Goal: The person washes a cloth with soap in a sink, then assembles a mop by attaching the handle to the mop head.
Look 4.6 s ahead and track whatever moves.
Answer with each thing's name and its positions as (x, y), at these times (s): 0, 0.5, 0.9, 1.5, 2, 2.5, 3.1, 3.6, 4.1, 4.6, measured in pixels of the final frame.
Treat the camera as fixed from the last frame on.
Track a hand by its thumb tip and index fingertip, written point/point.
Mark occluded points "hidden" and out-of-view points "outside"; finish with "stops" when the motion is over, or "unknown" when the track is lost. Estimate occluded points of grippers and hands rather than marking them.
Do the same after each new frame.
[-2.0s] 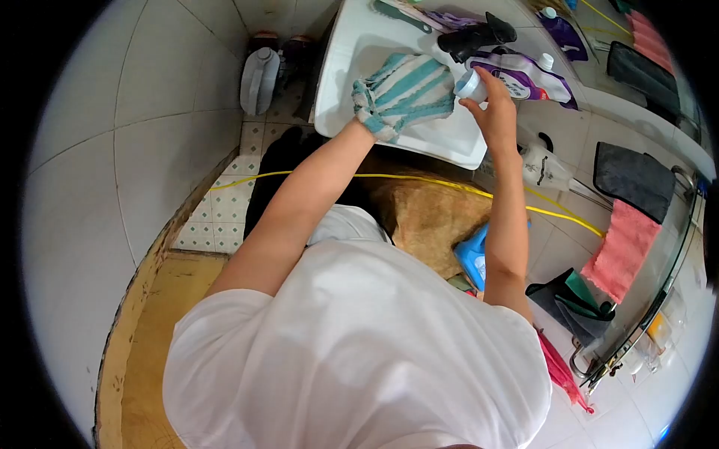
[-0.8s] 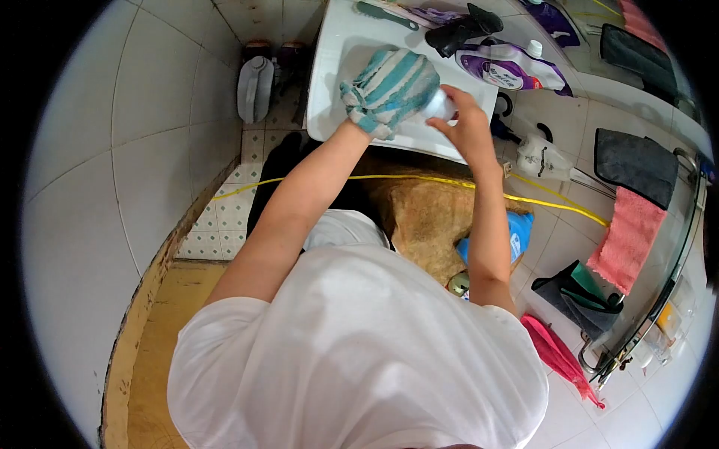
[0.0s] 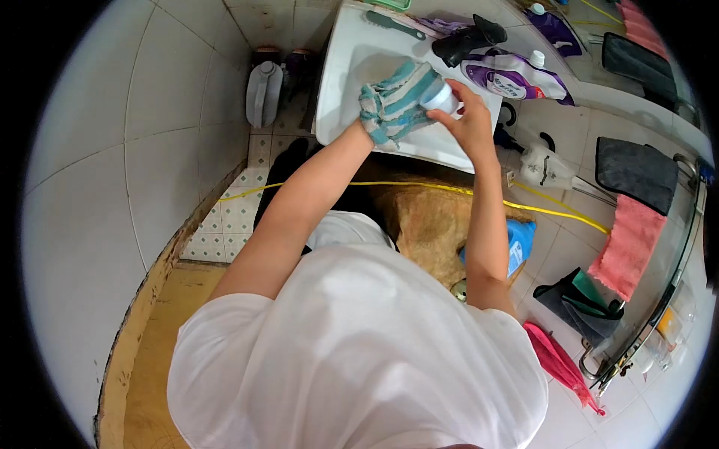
teal and white striped cloth: (398, 101) (383, 102) (379, 95) (398, 112) (406, 101) (398, 78) (400, 90) (402, 105) (398, 101) (406, 103)
small pale blue plastic cap: (440, 98) (426, 4) outside hidden hidden hidden hidden hidden hidden hidden
left hand: (436, 109)/(442, 77) (424, 96)/(426, 66) (413, 92)/(416, 65) (403, 85)/(419, 83) (389, 83)/(406, 88) (392, 85)/(401, 90) (387, 92)/(393, 95) (399, 90)/(407, 92) (397, 78)/(408, 84) (410, 74)/(417, 84)
right hand: (432, 112)/(449, 82) (404, 13)/outside outside (446, 91)/(426, 86) (420, 93)/(435, 88) (395, 92)/(397, 91) (403, 93)/(408, 88) (421, 87)/(423, 87) (412, 102)/(412, 89) (427, 80)/(427, 84)

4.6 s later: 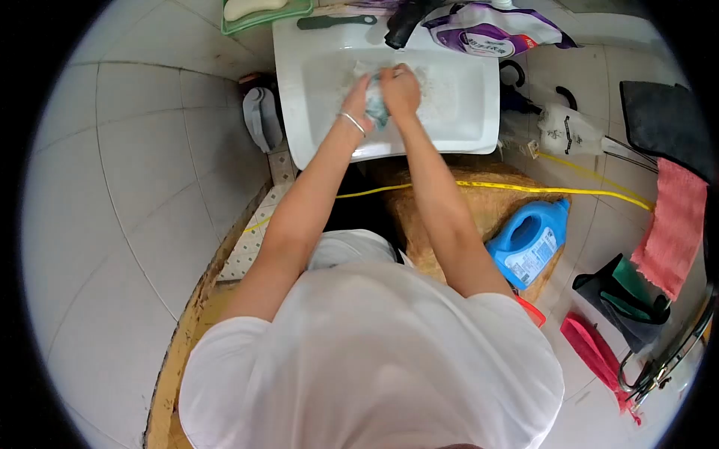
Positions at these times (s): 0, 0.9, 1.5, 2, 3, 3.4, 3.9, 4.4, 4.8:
teal and white striped cloth: (375, 101) (348, 99) (384, 90) (372, 81) (363, 91) (378, 109) (347, 107) (394, 95) (390, 95)
left hand: (366, 69)/(382, 76) (355, 72)/(372, 74) (349, 68)/(372, 70) (371, 77)/(380, 77) (361, 82)/(374, 84) (376, 85)/(384, 89) (364, 84)/(381, 87) (362, 71)/(369, 64) (379, 69)/(386, 62)
right hand: (388, 69)/(393, 71) (346, 98)/(352, 98) (420, 76)/(410, 70) (365, 98)/(382, 85) (365, 89)/(379, 85) (383, 78)/(394, 79) (370, 89)/(381, 87) (436, 104)/(435, 90) (420, 87)/(420, 79)

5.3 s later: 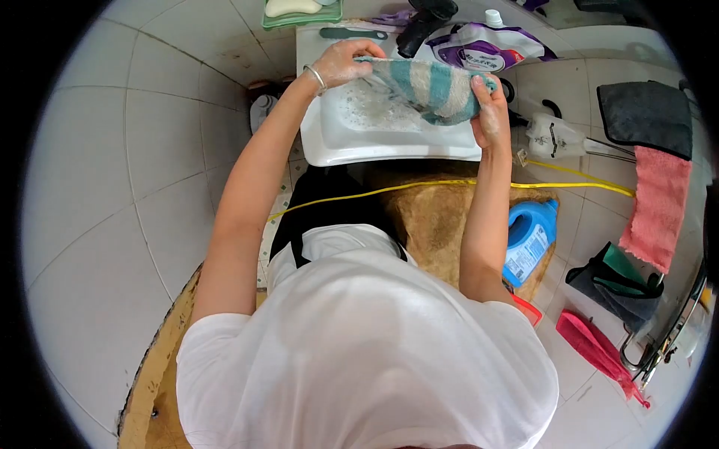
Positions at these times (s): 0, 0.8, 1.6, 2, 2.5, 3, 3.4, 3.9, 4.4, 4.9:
teal and white striped cloth: (429, 89) (410, 106) (393, 105) (393, 95) (382, 100) (388, 97) (386, 95) (372, 97) (383, 98) (389, 94)
left hand: (374, 66)/(382, 57) (360, 83)/(362, 62) (345, 108)/(349, 85) (351, 71)/(355, 75) (377, 83)/(385, 78) (371, 78)/(385, 88) (373, 82)/(388, 84) (376, 87)/(387, 90) (372, 78)/(381, 82) (367, 79)/(375, 79)
right hand: (479, 78)/(474, 73) (441, 113)/(467, 83) (434, 101)/(443, 90) (437, 96)/(425, 93) (374, 110)/(384, 97) (384, 91)/(397, 84) (383, 84)/(399, 79) (363, 101)/(373, 89) (382, 87)/(396, 84) (407, 91)/(401, 91)

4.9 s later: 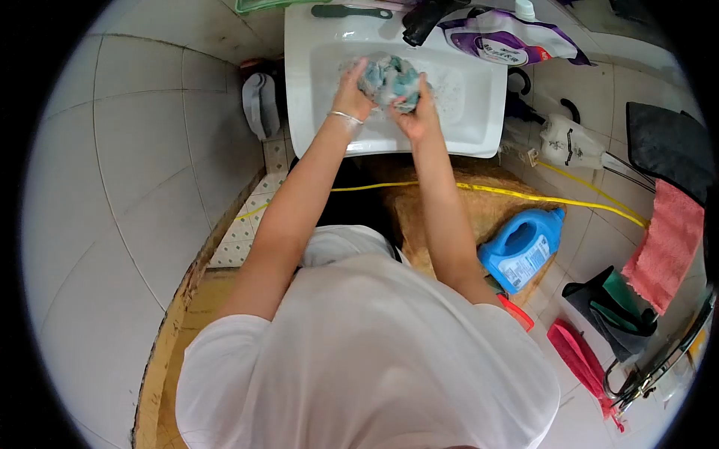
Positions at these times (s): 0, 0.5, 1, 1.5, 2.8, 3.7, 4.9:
teal and white striped cloth: (391, 83) (385, 97) (355, 104) (365, 93) (378, 99) (395, 105) (425, 98)
left hand: (365, 65)/(376, 64) (376, 74)/(384, 74) (376, 73)/(391, 77) (379, 74)/(393, 76) (376, 75)/(388, 77) (398, 82)/(405, 82) (402, 85)/(392, 86)
right hand: (411, 81)/(405, 79) (394, 76)/(401, 74) (366, 88)/(373, 84) (383, 79)/(391, 75) (389, 80)/(396, 75) (411, 81)/(412, 82) (469, 75)/(452, 74)

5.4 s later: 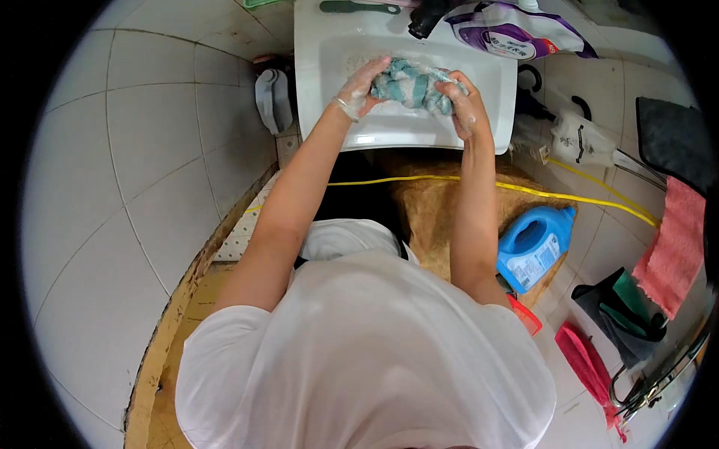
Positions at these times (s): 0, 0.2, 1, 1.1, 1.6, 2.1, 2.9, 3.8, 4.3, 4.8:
teal and white striped cloth: (416, 86) (409, 90) (374, 84) (391, 91) (367, 92) (393, 92) (397, 94) (384, 72) (372, 75) (381, 89)
left hand: (386, 53)/(398, 62) (383, 46)/(393, 56) (376, 62)/(392, 61) (392, 68)/(408, 69) (376, 68)/(386, 68) (389, 75)/(393, 75) (385, 70)/(400, 78) (390, 65)/(403, 70) (381, 54)/(388, 67) (395, 64)/(402, 71)
right hand: (437, 86)/(442, 86) (439, 90)/(440, 82) (374, 78)/(389, 65) (381, 69)/(397, 60) (391, 62)/(404, 61) (399, 61)/(411, 61) (367, 141)/(379, 113) (366, 92)/(381, 94) (370, 79)/(373, 86) (380, 74)/(385, 74)

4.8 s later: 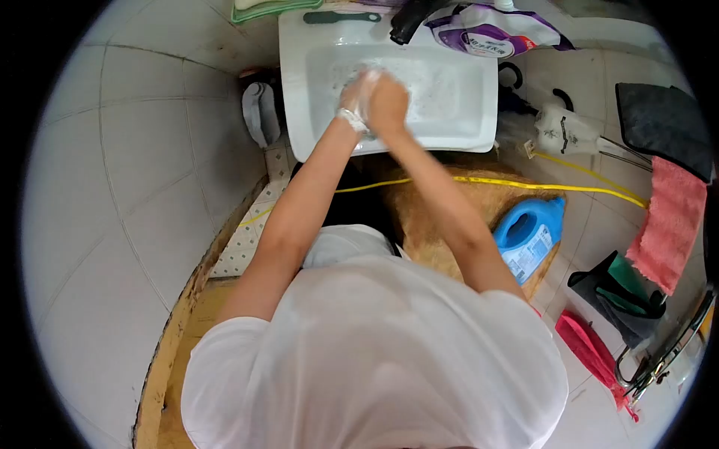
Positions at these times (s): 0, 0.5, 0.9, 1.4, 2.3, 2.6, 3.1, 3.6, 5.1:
teal and white striped cloth: (366, 95) (386, 99) (376, 99) (400, 103) (395, 80) (368, 81) (370, 81) (348, 100) (356, 98)
left hand: (379, 70)/(385, 77) (378, 62)/(393, 72) (361, 81)/(332, 70) (367, 97)/(357, 94) (356, 59)/(371, 66) (366, 68)/(380, 66) (353, 72)/(370, 76) (358, 69)/(375, 71) (356, 75)/(368, 76)
right hand: (365, 81)/(369, 81) (400, 59)/(401, 70) (405, 143)/(414, 108) (434, 106)/(437, 96) (425, 85)/(417, 74) (361, 92)/(372, 83) (370, 75)/(388, 67) (353, 91)/(365, 79) (359, 94)/(377, 74)

